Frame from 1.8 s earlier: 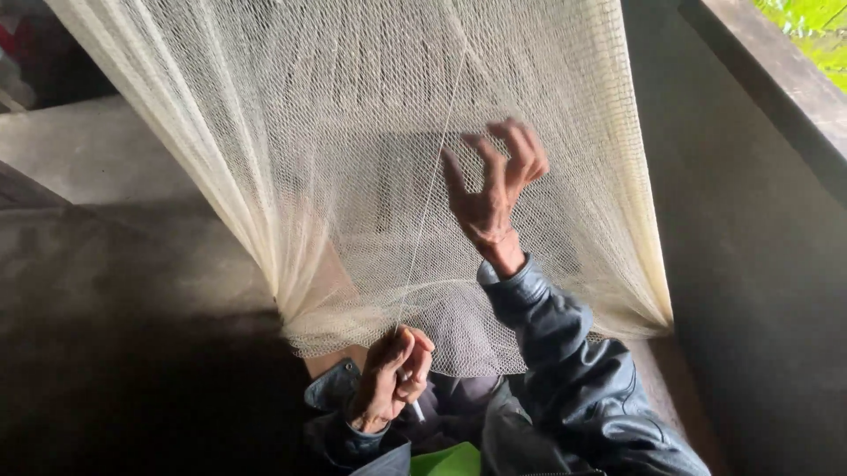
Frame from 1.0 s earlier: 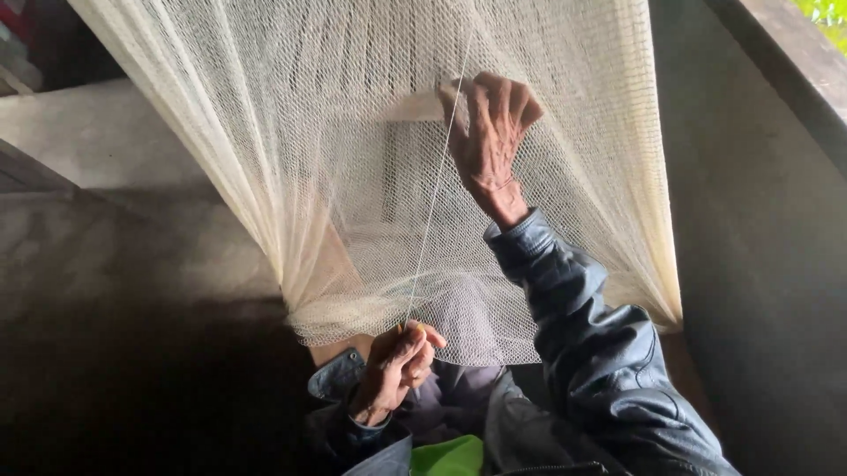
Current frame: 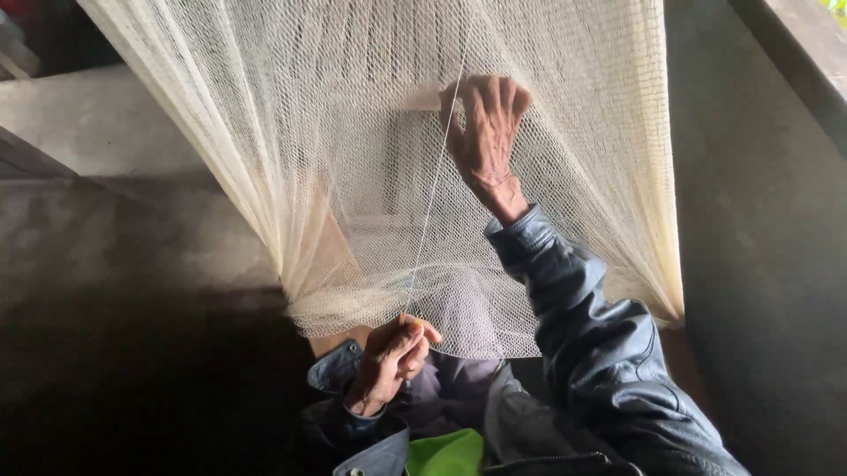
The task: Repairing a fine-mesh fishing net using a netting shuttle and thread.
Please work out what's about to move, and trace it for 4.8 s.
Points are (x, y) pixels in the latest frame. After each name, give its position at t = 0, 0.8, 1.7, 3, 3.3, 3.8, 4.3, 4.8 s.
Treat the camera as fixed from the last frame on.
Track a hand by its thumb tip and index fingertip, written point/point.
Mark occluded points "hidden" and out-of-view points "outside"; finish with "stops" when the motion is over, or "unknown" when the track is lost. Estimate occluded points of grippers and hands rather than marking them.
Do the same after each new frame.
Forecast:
cream fine-mesh fishing net: (417, 139) (417, 139) (411, 130) (408, 127) (414, 127) (430, 129) (430, 129) (469, 125)
netting shuttle wound with white thread: hidden hidden hidden (383, 330) (386, 333) (353, 302) (318, 269) (358, 225)
left hand: (416, 327)/(433, 341) (409, 329)/(426, 341) (405, 328)/(422, 339) (388, 327)/(414, 338) (396, 329)/(418, 343) (365, 308)/(380, 310) (326, 249)/(338, 235) (378, 187)/(342, 179)
right hand: (451, 90)/(454, 91) (416, 98)/(452, 78) (384, 145)/(395, 124) (435, 92)/(473, 75) (429, 70)/(450, 52) (538, 102)/(541, 101) (590, 13)/(599, 18) (706, 16)/(699, 11)

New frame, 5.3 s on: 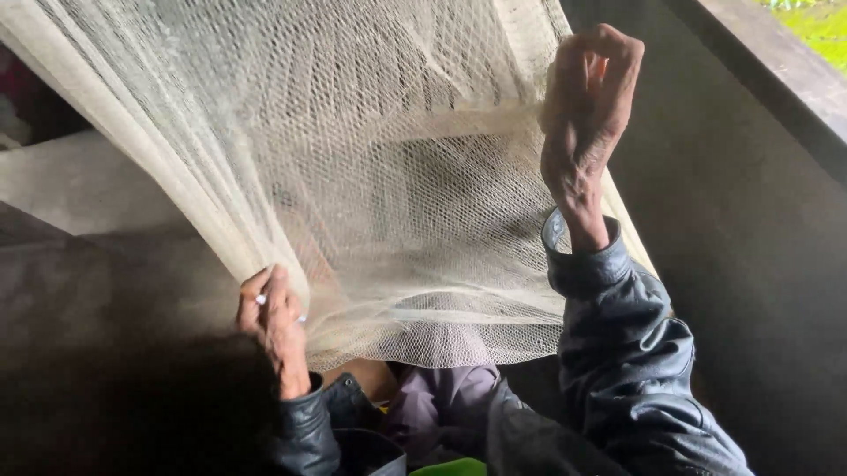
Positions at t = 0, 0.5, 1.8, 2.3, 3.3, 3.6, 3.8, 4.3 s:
cream fine-mesh fishing net: (390, 152) (369, 165) (377, 159) (369, 160) (373, 166) (381, 168) stops
netting shuttle wound with white thread: (274, 307) (241, 362) (254, 350) (319, 376) (517, 454) (510, 423) (442, 396) (328, 310)
left hand: (282, 272)/(278, 275) (255, 334)/(248, 342) (272, 328)/(263, 318) (370, 428)/(376, 422) (539, 441)/(557, 428) (527, 415)/(541, 400) (477, 417)/(483, 372) (327, 346)/(344, 290)
right hand: (570, 54)/(572, 54) (535, 71)/(541, 70) (519, 91)/(524, 97) (473, 96)/(480, 52) (431, 119)/(449, 66) (457, 97)/(458, 75) (459, 87)/(456, 70) (474, 86)/(466, 69)

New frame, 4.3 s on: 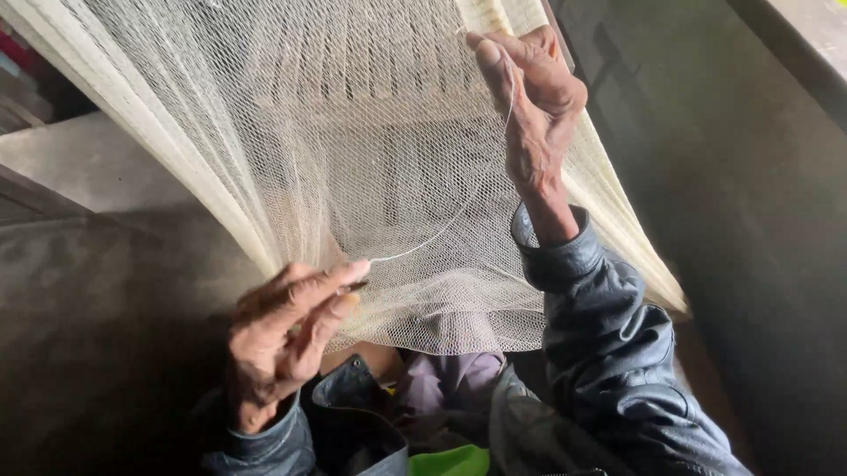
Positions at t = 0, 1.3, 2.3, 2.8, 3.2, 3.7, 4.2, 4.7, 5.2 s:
cream fine-mesh fishing net: (390, 145) (399, 141) (402, 137) (399, 139) (402, 138) (418, 141) (423, 164) (407, 162) (358, 105)
netting shuttle wound with white thread: (331, 296) (385, 70) (382, 79) (386, 78) (391, 74) (426, 57) (448, 47) (410, 45) (364, 43)
left hand: (329, 333)/(347, 276) (397, 75)/(402, 45) (394, 87)/(394, 57) (405, 82)/(404, 51) (407, 72)/(398, 30) (426, 49)/outside (467, 45)/(458, 17) (405, 118)/(431, 112) (418, 177)/(428, 148)
right hand: (488, 60)/(481, 42) (451, 95)/(456, 76) (450, 101)/(450, 83) (445, 103)/(446, 85) (444, 105)/(445, 85) (443, 108)/(444, 83) (440, 110)/(441, 82) (432, 115)/(432, 87) (427, 121)/(425, 89)

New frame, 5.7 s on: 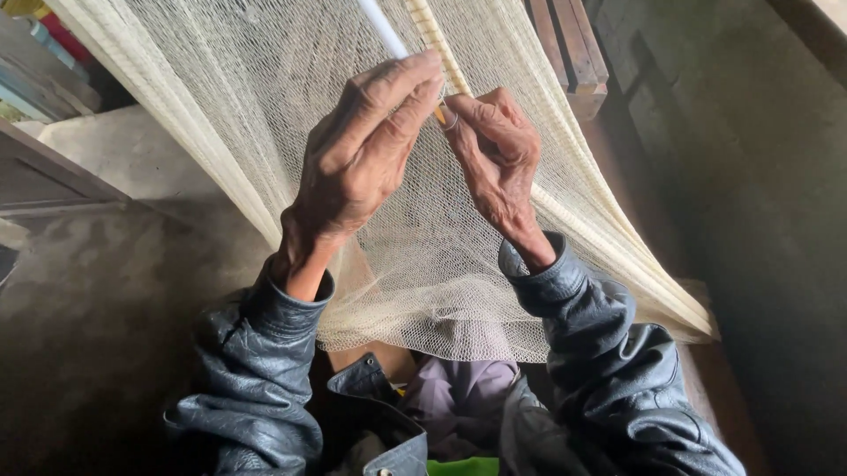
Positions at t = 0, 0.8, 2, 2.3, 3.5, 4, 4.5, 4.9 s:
cream fine-mesh fishing net: (417, 165) (432, 176) (433, 182) (430, 177) (419, 176) (416, 180) (410, 179) (402, 174)
netting shuttle wound with white thread: (396, 44) (389, 90) (351, 116) (355, 129) (414, 150) (418, 155) (406, 156) (363, 173)
left hand: (429, 107)/(431, 79) (425, 133)/(395, 84) (422, 130)/(394, 81) (409, 129)/(348, 77) (393, 195)/(368, 147) (376, 199)/(379, 165) (374, 197)/(378, 173) (337, 229)/(336, 199)
right hand: (451, 127)/(453, 104) (440, 131)/(447, 103) (439, 132)/(439, 109) (435, 133)/(440, 106) (436, 130)/(439, 107) (428, 130)/(437, 108) (434, 133)/(437, 112) (435, 124)/(437, 110)

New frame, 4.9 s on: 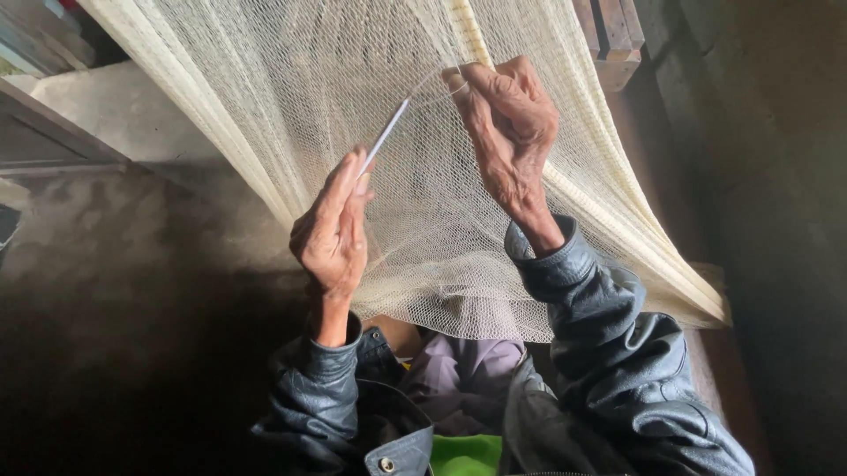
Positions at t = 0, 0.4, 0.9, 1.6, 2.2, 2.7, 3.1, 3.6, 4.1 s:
cream fine-mesh fishing net: (421, 148) (415, 147) (412, 141) (422, 137) (419, 132) (437, 130) (448, 138) (441, 144) (409, 145)
netting shuttle wound with white thread: (377, 145) (301, 179) (234, 186) (201, 175) (100, 143) (268, 116) (346, 133) (348, 167) (267, 159)
left hand: (347, 205)/(347, 173) (314, 194)/(324, 170) (268, 196)/(299, 195) (277, 192)/(295, 220) (179, 155)/(241, 173) (303, 120)/(328, 120) (342, 112)/(344, 92) (376, 173)/(365, 142) (333, 172)/(334, 162)
right hand: (459, 93)/(462, 77) (451, 100)/(460, 79) (487, 68)/(479, 69) (471, 83)/(477, 74) (496, 50)/(479, 63) (501, 65)/(499, 65) (491, 73)/(497, 63) (496, 67)/(495, 60) (516, 54)/(532, 59)

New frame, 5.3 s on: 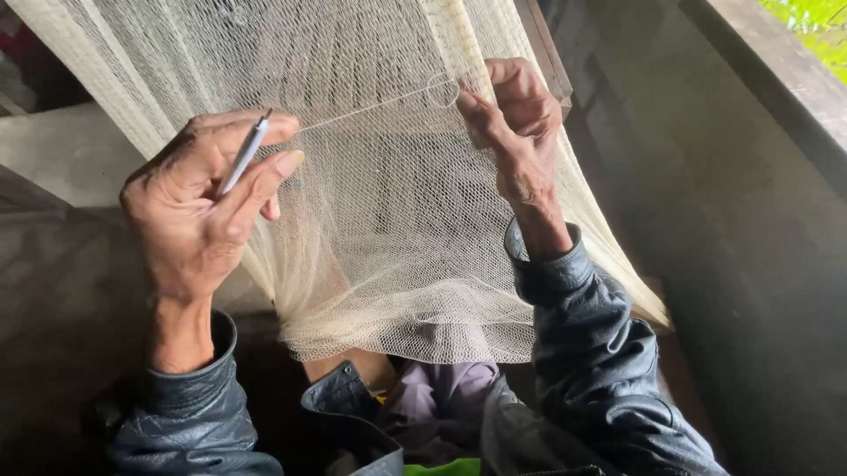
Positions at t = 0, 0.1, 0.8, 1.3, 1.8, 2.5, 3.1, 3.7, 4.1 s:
netting shuttle wound with white thread: (244, 156) (239, 154) (182, 178) (119, 199) (87, 207) (129, 321) (398, 283) (412, 274) (411, 284)
left hand: (295, 160)/(282, 150) (289, 159)/(277, 143) (246, 169)/(244, 168) (203, 186)/(203, 194) (189, 200)/(198, 213) (235, 327)/(238, 326) (453, 308)/(461, 318) (466, 305)/(470, 313) (442, 296)/(447, 306)
right hand: (468, 101)/(478, 87) (467, 102)/(477, 88) (465, 105)/(471, 82) (464, 105)/(471, 83) (461, 101)/(468, 80) (459, 103)/(466, 78) (448, 110)/(453, 90) (450, 111)/(449, 102) (445, 114)/(451, 113)

